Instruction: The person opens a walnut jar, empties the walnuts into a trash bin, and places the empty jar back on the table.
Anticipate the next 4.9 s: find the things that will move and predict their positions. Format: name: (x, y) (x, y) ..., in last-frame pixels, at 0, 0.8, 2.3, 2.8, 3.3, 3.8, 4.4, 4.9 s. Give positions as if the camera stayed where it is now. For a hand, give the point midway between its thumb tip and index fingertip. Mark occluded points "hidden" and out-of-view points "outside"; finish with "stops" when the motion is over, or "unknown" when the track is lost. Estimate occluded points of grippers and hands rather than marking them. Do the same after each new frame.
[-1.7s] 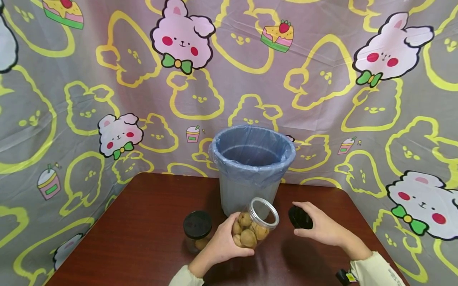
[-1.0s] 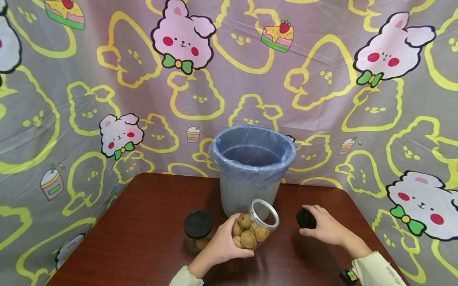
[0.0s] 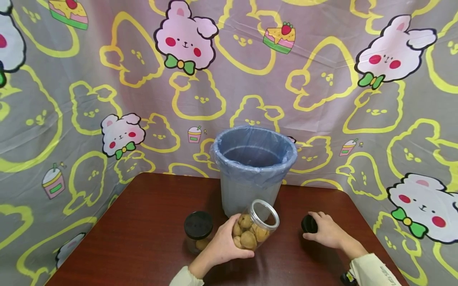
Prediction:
clear plastic jar: (256, 225) (257, 225) (255, 225) (255, 225) (253, 223) (252, 218) (243, 205) (230, 193)
black jar lid: (311, 226) (314, 228) (314, 231) (314, 232) (314, 232) (318, 235) stops
bunch of walnuts: (250, 232) (250, 233) (249, 232) (248, 231) (247, 229) (244, 226) (236, 213) (223, 201)
left hand: (250, 234) (251, 235) (249, 235) (249, 234) (247, 232) (246, 228) (238, 215) (226, 202)
right hand: (306, 225) (310, 227) (309, 231) (308, 232) (309, 228) (311, 217) (311, 191) (308, 179)

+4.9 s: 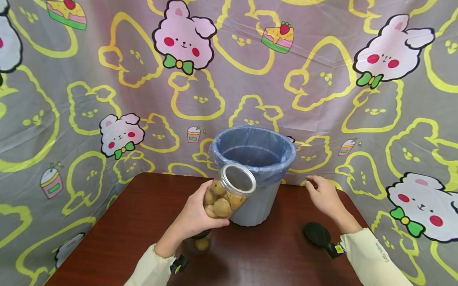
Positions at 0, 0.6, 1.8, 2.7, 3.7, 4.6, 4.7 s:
clear plastic jar: (228, 193) (214, 175) (206, 144) (213, 136) (218, 133) stops
bunch of walnuts: (222, 201) (208, 183) (200, 151) (207, 143) (211, 138) stops
left hand: (224, 202) (209, 185) (201, 154) (208, 146) (210, 142) stops
right hand: (307, 179) (303, 162) (293, 145) stops

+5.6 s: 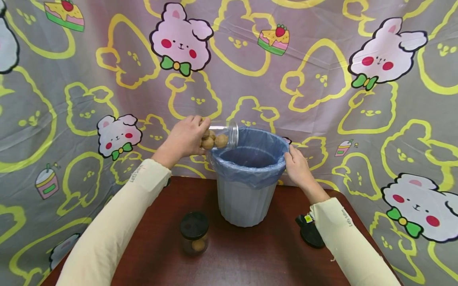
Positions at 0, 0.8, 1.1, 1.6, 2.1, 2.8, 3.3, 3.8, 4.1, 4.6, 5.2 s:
clear plastic jar: (218, 136) (219, 137) (220, 137) (220, 136) (223, 136) (223, 137) (228, 134) (230, 137) (228, 136) stops
bunch of walnuts: (213, 140) (216, 141) (217, 142) (219, 143) (222, 140) (222, 141) (226, 140) stops
left hand: (207, 139) (207, 135) (208, 133) (209, 133) (211, 139) (212, 138) (217, 126) (220, 125) (217, 126) (220, 123) (215, 131)

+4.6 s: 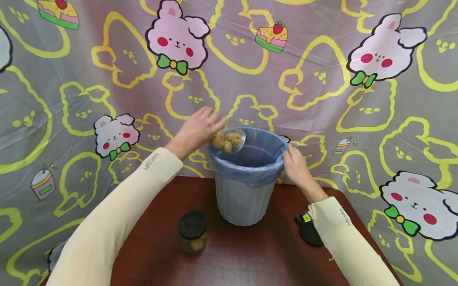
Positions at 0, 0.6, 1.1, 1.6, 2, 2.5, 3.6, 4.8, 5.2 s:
clear plastic jar: (226, 137) (224, 134) (223, 135) (227, 138) (229, 139) (229, 139) (224, 133) (207, 126) (202, 126)
bunch of walnuts: (227, 141) (224, 139) (223, 140) (226, 143) (230, 150) hidden hidden hidden hidden
left hand: (217, 122) (212, 131) (211, 130) (216, 125) (219, 125) (220, 124) (211, 121) (196, 131) (192, 133)

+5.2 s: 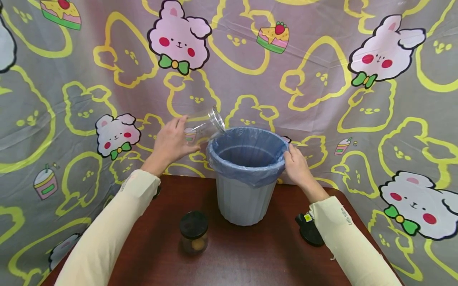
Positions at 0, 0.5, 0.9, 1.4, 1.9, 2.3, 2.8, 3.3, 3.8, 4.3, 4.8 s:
clear plastic jar: (203, 126) (195, 131) (185, 138) (173, 152) (168, 166) (168, 173) (168, 180) (170, 184) (172, 188) stops
left hand: (193, 133) (187, 140) (179, 147) (169, 161) (165, 174) (165, 180) (166, 186) (169, 189) (170, 192) (170, 195) unknown

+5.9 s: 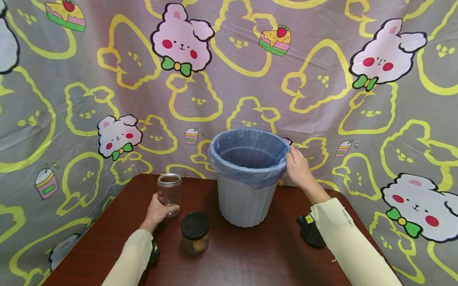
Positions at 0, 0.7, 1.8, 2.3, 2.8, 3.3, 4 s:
left hand: (168, 200) (167, 201) (167, 202) (167, 202) (166, 203) (163, 205) (164, 221)

